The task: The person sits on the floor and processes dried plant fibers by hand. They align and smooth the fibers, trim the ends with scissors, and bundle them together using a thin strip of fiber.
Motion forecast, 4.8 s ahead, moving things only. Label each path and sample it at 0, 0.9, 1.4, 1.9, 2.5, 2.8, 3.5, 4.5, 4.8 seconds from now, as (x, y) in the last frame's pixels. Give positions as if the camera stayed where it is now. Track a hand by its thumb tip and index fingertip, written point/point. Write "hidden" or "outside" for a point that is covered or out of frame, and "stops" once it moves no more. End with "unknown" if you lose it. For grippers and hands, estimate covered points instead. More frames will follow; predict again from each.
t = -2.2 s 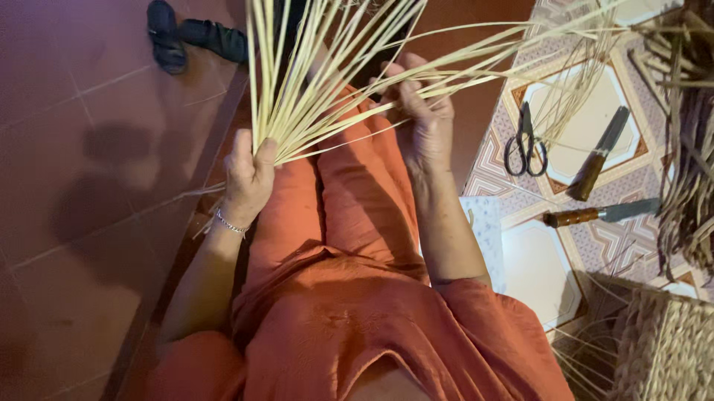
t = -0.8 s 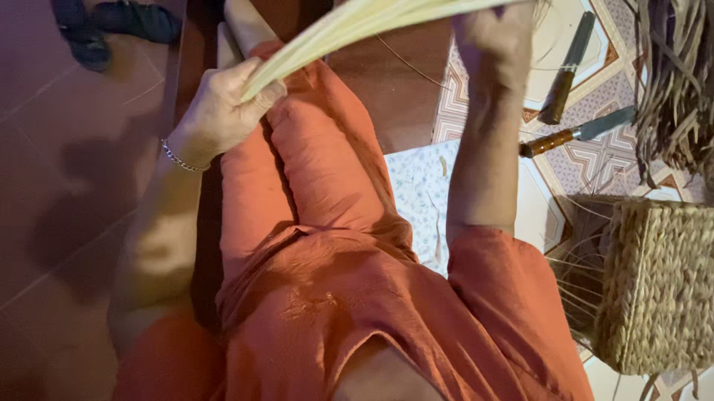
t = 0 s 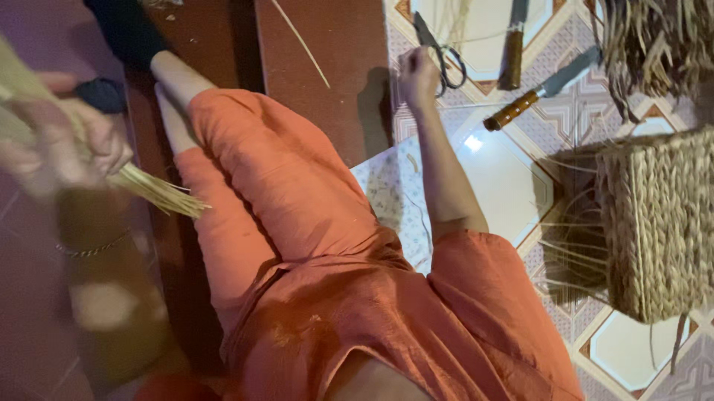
bundle of pale yellow fiber strips: (28, 95) (156, 31) (25, 55) (96, 53) (202, 69) (208, 79) hidden (218, 93) (176, 126)
single thin fiber strip: (302, 42) outside (486, 36) hidden hidden hidden hidden hidden hidden
left hand: (36, 103)/(97, 122) (172, 112)/(199, 108) (65, 109)/(94, 102) (129, 121)/(145, 116) (178, 138)/(195, 151) (195, 142)/(198, 139) (281, 153)/(229, 85) (257, 84)/(293, 52) (222, 114)/(268, 69)
right hand: (406, 48)/(411, 54) (320, 20)/(311, 0) outside (412, 4)/outside (256, 74)/(245, 42) (259, 89)/(242, 53) (179, 14)/(201, 38) (277, 80)/(280, 37) (251, 97)/(253, 54)

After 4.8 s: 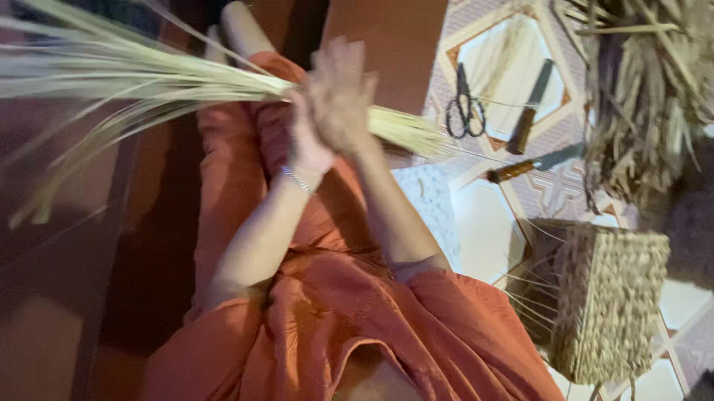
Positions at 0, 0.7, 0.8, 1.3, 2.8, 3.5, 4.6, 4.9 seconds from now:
bundle of pale yellow fiber strips: (229, 84) (191, 98) (169, 99) (170, 107) (173, 108) (184, 88) (202, 80) (201, 73)
left hand: (283, 89)/(332, 67) (223, 116)/(267, 73) (215, 116)/(260, 72) (226, 110)/(270, 69) (232, 85)/(269, 66) (183, 68)/(235, 65) (261, 79)/(318, 50) (248, 85)/(299, 46)
right hand: (308, 84)/(322, 49) (246, 105)/(257, 67) (238, 110)/(250, 65) (252, 109)/(253, 77) (288, 75)/(296, 24) (329, 171)/(328, 121) (292, 100)/(307, 53) (282, 84)/(293, 38)

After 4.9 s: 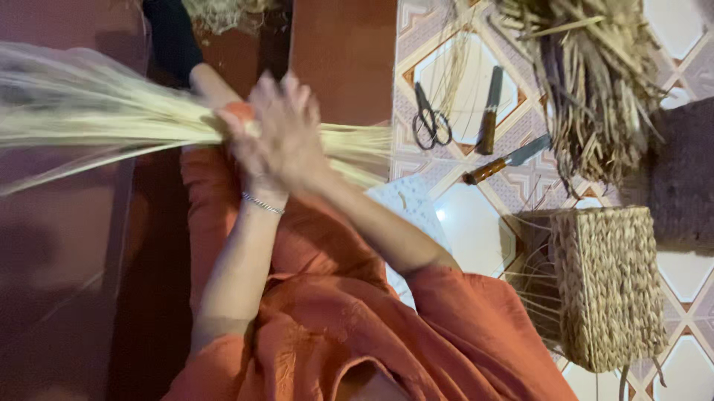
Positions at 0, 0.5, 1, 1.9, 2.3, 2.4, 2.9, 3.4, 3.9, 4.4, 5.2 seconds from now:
bundle of pale yellow fiber strips: (178, 118) (180, 124) (181, 106) (179, 123) (168, 126) (181, 117) (203, 118) (183, 116) (188, 103) (180, 117) (196, 111)
left hand: (221, 121)/(266, 83) (221, 121)/(258, 87) (223, 125)/(261, 92) (235, 106)/(267, 83) (202, 99)/(258, 81) (227, 110)/(266, 80) (282, 109)/(310, 101) (238, 108)/(273, 74) (252, 106)/(288, 81) (245, 117)/(282, 83) (252, 117)/(283, 86)
right hand: (254, 118)/(260, 77) (242, 122)/(242, 93) (250, 125)/(254, 101) (266, 97)/(273, 59) (307, 132)/(321, 120) (316, 132)/(332, 131) (310, 130)/(328, 90) (267, 125)/(274, 79) (272, 111)/(274, 82) (269, 113)/(277, 74) (273, 106)/(281, 71)

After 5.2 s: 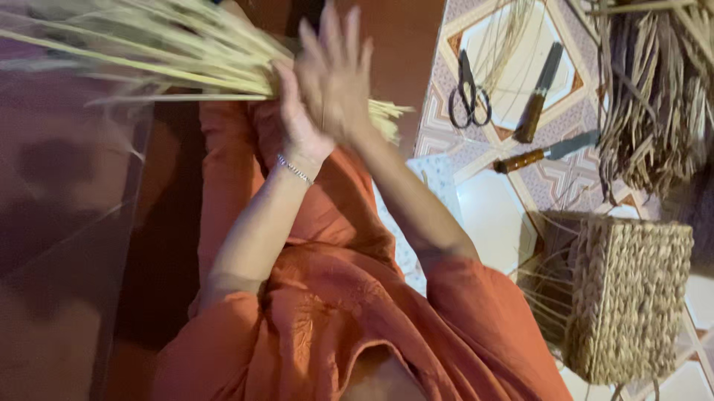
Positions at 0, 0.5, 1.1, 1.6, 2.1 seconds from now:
bundle of pale yellow fiber strips: (212, 56) (207, 66) (255, 26) (292, 16) (280, 16)
left hand: (272, 71)/(311, 39) (284, 53)/(331, 38) (184, 5)/outside unknown
right hand: (297, 60)/(311, 20) (327, 53)/(350, 3) (360, 93)/(375, 102) (371, 109)/(372, 64) (381, 72)/(381, 63)

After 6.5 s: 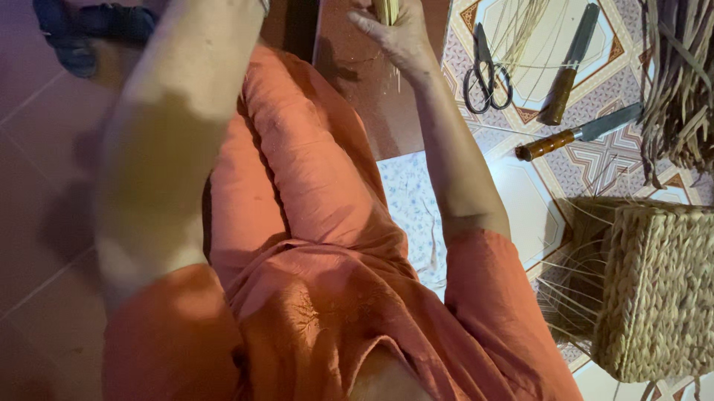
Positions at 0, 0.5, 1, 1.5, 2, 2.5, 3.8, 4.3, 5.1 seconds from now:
bundle of pale yellow fiber strips: (386, 9) (399, 1) outside outside outside (235, 9) (234, 63) (210, 66) (184, 56)
right hand: (354, 7)/(365, 4) (350, 18)/(357, 21) (360, 26)/(366, 42) (403, 2)/(419, 8) (364, 55)/outside (294, 37)/(306, 8) (332, 155)/(329, 143) (355, 152)/(354, 148) (365, 165)/(368, 159)

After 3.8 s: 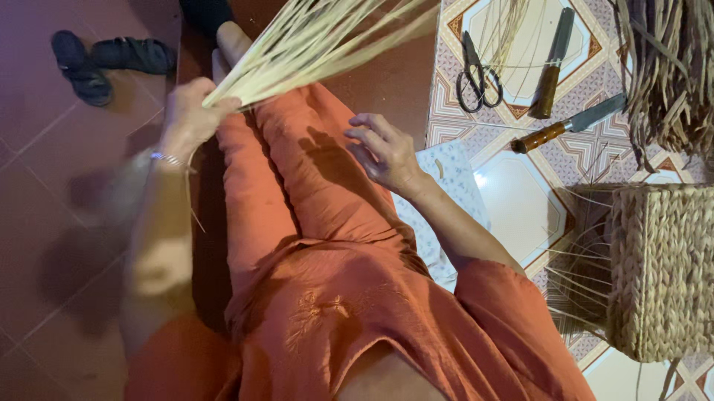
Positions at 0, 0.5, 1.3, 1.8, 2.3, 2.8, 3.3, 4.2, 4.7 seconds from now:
bundle of pale yellow fiber strips: (251, 76) (229, 80) (205, 72) (133, 1) outside outside (392, 3) outside outside
left hand: (232, 103)/(219, 101) (213, 88)/(205, 88) (182, 87)/(172, 88) (127, 25)/(119, 28) outside outside (312, 23)/(297, 27) outside outside
right hand: (348, 147)/(346, 135) (367, 146)/(367, 142) (379, 156)/(381, 150) (565, 136)/(568, 130) (502, 153)/(500, 139) (457, 16)/outside outside (566, 73)/(565, 73) unknown

